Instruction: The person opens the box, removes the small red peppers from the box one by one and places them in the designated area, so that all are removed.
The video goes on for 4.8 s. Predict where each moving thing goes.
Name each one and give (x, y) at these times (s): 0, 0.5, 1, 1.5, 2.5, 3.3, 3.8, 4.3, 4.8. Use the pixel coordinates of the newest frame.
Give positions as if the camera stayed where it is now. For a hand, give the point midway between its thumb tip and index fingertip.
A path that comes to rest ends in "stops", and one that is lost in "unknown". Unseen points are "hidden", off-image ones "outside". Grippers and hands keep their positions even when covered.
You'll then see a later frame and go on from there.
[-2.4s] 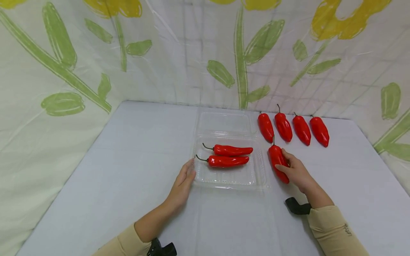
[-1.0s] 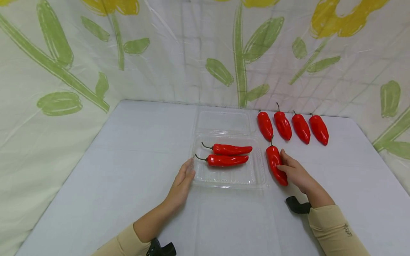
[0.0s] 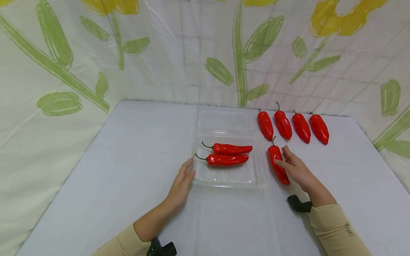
red pepper: (278, 164) (274, 150) stops
red pepper: (227, 160) (227, 160) (227, 160) (227, 160) (227, 160) (225, 161) (225, 163) (225, 165) (223, 168)
right hand: (276, 152) (275, 141) (263, 137) (250, 132) (221, 147) (218, 160) (217, 163) (215, 165) (211, 169)

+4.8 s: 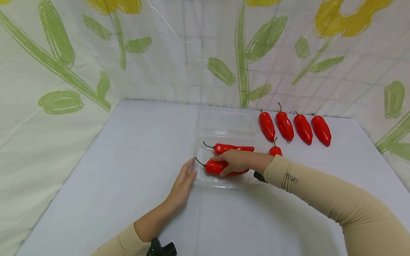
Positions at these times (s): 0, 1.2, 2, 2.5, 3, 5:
red pepper: (224, 169) (226, 154) (253, 149) (269, 147) (287, 150) (304, 160)
right hand: (212, 170) (218, 152) (247, 145) (265, 142) (284, 142) (302, 154)

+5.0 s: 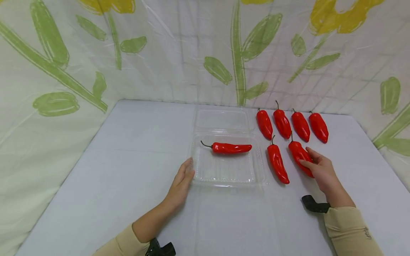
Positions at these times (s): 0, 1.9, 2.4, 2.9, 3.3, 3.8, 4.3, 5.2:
right hand: (300, 151) (300, 153) (298, 149) (282, 141) (270, 139) (249, 139) (232, 139) (223, 149)

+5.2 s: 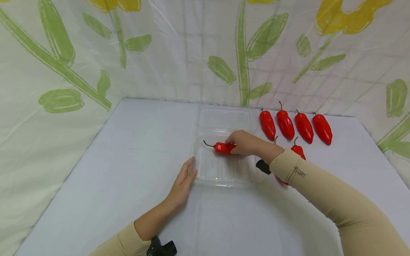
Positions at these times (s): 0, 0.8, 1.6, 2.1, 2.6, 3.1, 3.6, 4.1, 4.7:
red pepper: (229, 149) (224, 154) (224, 155) (224, 156) (227, 154) (244, 151) (255, 152) (267, 156) (281, 161)
right hand: (225, 149) (217, 155) (213, 157) (213, 157) (218, 154) (234, 149) (247, 148) (258, 152) (274, 155)

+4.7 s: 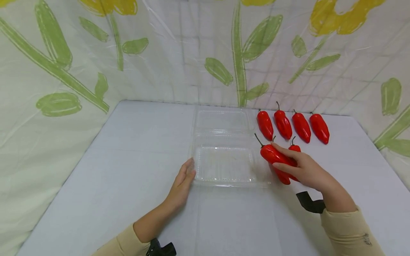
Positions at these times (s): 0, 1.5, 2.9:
red pepper: (279, 160) (328, 152) (321, 161)
right hand: (271, 154) (324, 142) (318, 155)

